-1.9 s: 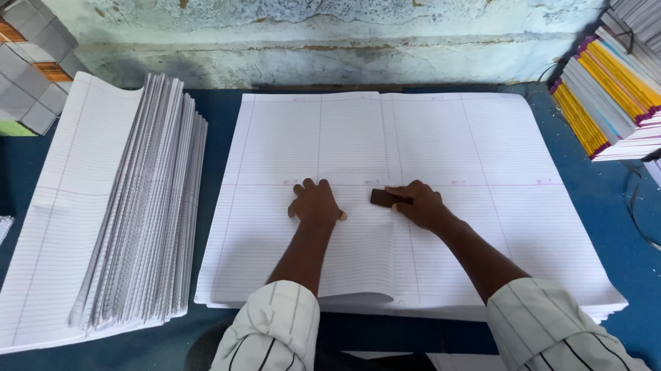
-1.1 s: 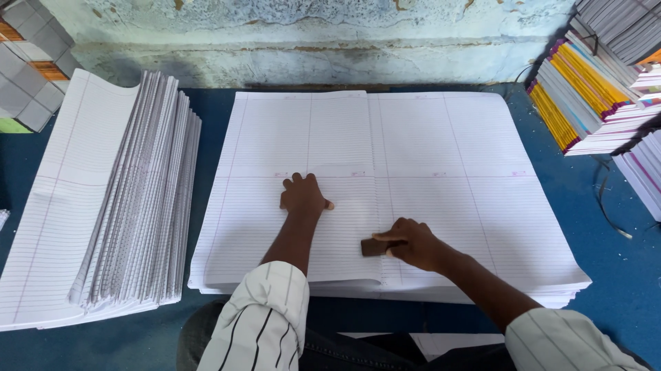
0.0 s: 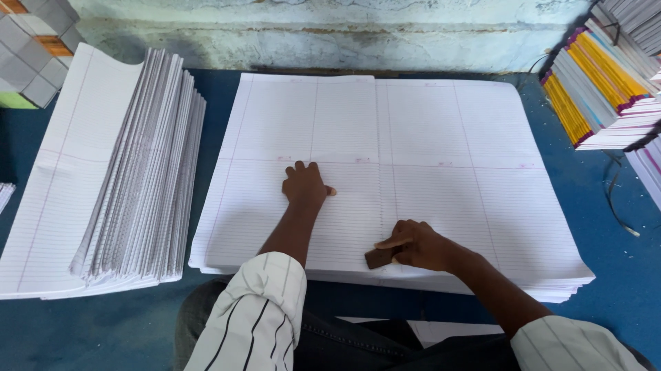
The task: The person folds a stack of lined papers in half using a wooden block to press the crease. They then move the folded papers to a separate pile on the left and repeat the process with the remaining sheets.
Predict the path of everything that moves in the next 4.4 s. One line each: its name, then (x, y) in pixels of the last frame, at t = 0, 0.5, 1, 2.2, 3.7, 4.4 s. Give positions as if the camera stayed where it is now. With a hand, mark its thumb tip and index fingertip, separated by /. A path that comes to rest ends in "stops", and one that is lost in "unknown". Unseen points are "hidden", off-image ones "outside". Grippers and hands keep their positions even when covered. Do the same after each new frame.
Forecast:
brown wooden block: (388, 255) (388, 248) (459, 191) (464, 198) stops
folded bunch of lined sheets: (299, 165) (300, 164) (301, 162) (302, 162) (343, 163) (326, 159)
left hand: (336, 194)/(312, 177) (336, 193)/(312, 177) (337, 192)/(311, 178) (224, 180)/(208, 176) (283, 173)/(281, 167) (292, 171)/(281, 167)
right hand: (393, 263)/(376, 249) (395, 253)/(377, 241) (462, 194)/(461, 181) (370, 154)/(377, 164) (374, 161)/(393, 142) (330, 170)/(344, 149)

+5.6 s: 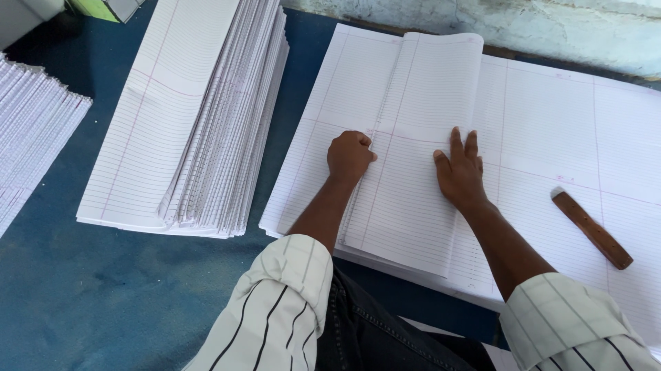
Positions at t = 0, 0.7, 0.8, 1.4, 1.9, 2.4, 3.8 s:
brown wooden block: (592, 228) (592, 228) (592, 228) (592, 228) (592, 228) (592, 228) (469, 174)
left hand: (375, 156)/(369, 144) (371, 154)/(367, 145) (371, 154)/(367, 145) (367, 150)/(364, 144) (383, 157)/(383, 154) (393, 173)/(383, 148) (398, 178)/(386, 143)
right hand: (437, 152)/(458, 130) (431, 153)/(453, 131) (430, 154)/(452, 130) (427, 155)/(448, 131) (483, 151)/(491, 139) (584, 236)/(595, 211) (468, 188)/(464, 167)

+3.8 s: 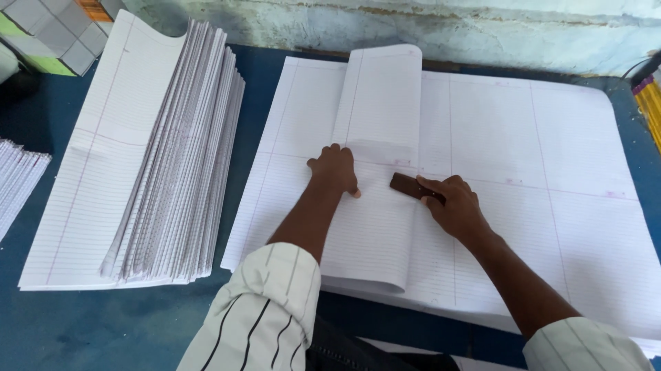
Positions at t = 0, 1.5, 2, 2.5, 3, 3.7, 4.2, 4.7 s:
brown wooden block: (419, 190) (421, 81) (421, 68) (417, 92) (411, 134) (413, 201) (412, 243) (417, 277)
left hand: (358, 198)/(344, 165) (351, 204)/(356, 147) (349, 205)/(354, 148) (348, 206)/(355, 148) (351, 202)/(351, 153) (355, 193)/(342, 162) (354, 193)/(338, 181) (357, 193)/(338, 186)
right hand: (425, 202)/(420, 181) (423, 97)/(424, 82) (422, 84)/(428, 67) (418, 106)/(420, 91) (411, 149)/(412, 131) (415, 211)/(411, 190) (417, 250)/(407, 228) (424, 282)/(409, 258)

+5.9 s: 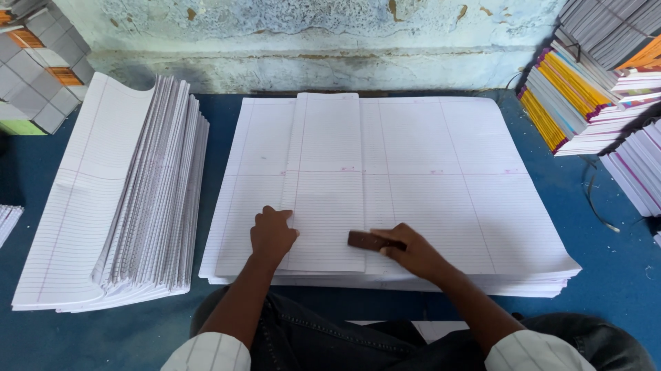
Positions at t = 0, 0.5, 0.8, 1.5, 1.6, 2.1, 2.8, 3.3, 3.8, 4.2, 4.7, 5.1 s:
brown wooden block: (377, 242) (489, 181) (571, 199) (577, 248) (574, 254) (571, 255) (565, 257) stops
folded bunch of lined sheets: (323, 175) (325, 173) (326, 174) (325, 173) (325, 174) (324, 175) (321, 175) (320, 176) (319, 172) (315, 171) (313, 164) (314, 164)
left hand: (298, 234)/(288, 214) (298, 232)/(276, 214) (298, 231)/(275, 221) (298, 229)/(275, 224) (298, 230)/(274, 223) (298, 230)/(275, 221) (293, 231)/(280, 228) (291, 231)/(278, 225) (291, 225)/(280, 229) (306, 206)/(297, 202) (336, 167)/(331, 168) (332, 141)/(326, 145)
right hand: (383, 251)/(373, 231) (497, 195)/(495, 176) (581, 213)/(587, 193) (589, 247)/(593, 254) (588, 249)/(601, 255) (550, 204)/(562, 186) (408, 206)/(412, 189) (349, 218)/(368, 205) (340, 203)/(350, 200) (335, 197)/(341, 188) (324, 192)/(325, 185) (337, 178)/(337, 187)

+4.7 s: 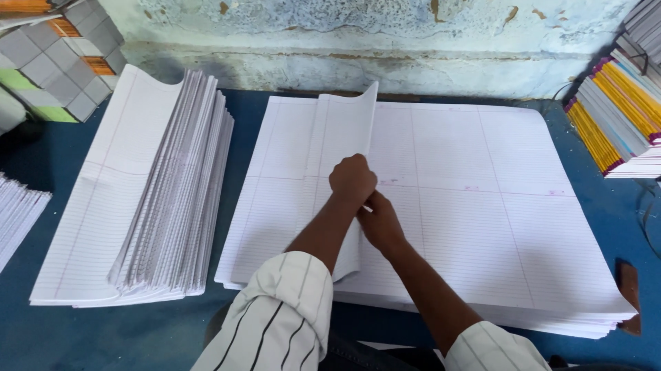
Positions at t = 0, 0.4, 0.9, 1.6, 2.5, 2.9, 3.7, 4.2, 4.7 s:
folded bunch of lined sheets: (344, 170) (345, 171) (365, 161) (341, 178) (308, 155) (221, 117) (76, 153) (71, 166) (90, 174)
left hand: (368, 175)/(362, 176) (366, 147)/(359, 151) (348, 128)/(349, 139) (318, 199)/(302, 197) (272, 168)/(266, 148) (196, 128)/(180, 109) (55, 163)/(39, 152) (52, 169)/(35, 157) (79, 182)/(60, 166)
right hand: (355, 201)/(355, 194) (370, 189)/(368, 196) (385, 189)/(384, 203) (366, 210)/(381, 209) (320, 180)/(335, 166) (237, 151)/(250, 132) (94, 192)/(118, 153) (74, 205)/(104, 171) (84, 227)/(127, 178)

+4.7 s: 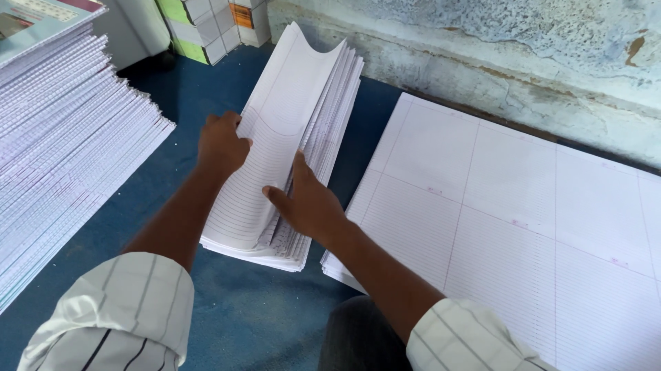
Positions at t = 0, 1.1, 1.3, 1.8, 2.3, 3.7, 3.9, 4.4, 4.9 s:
left hand: (249, 142)/(238, 121) (242, 146)/(233, 116) (248, 152)/(229, 115) (390, 155)/(394, 116) (535, 286)/(532, 269) outside outside outside outside
right hand: (264, 190)/(302, 153) (322, 179)/(340, 161) (364, 181)/(380, 162) (506, 223)/(517, 211) (621, 344)/(629, 332) outside outside outside outside

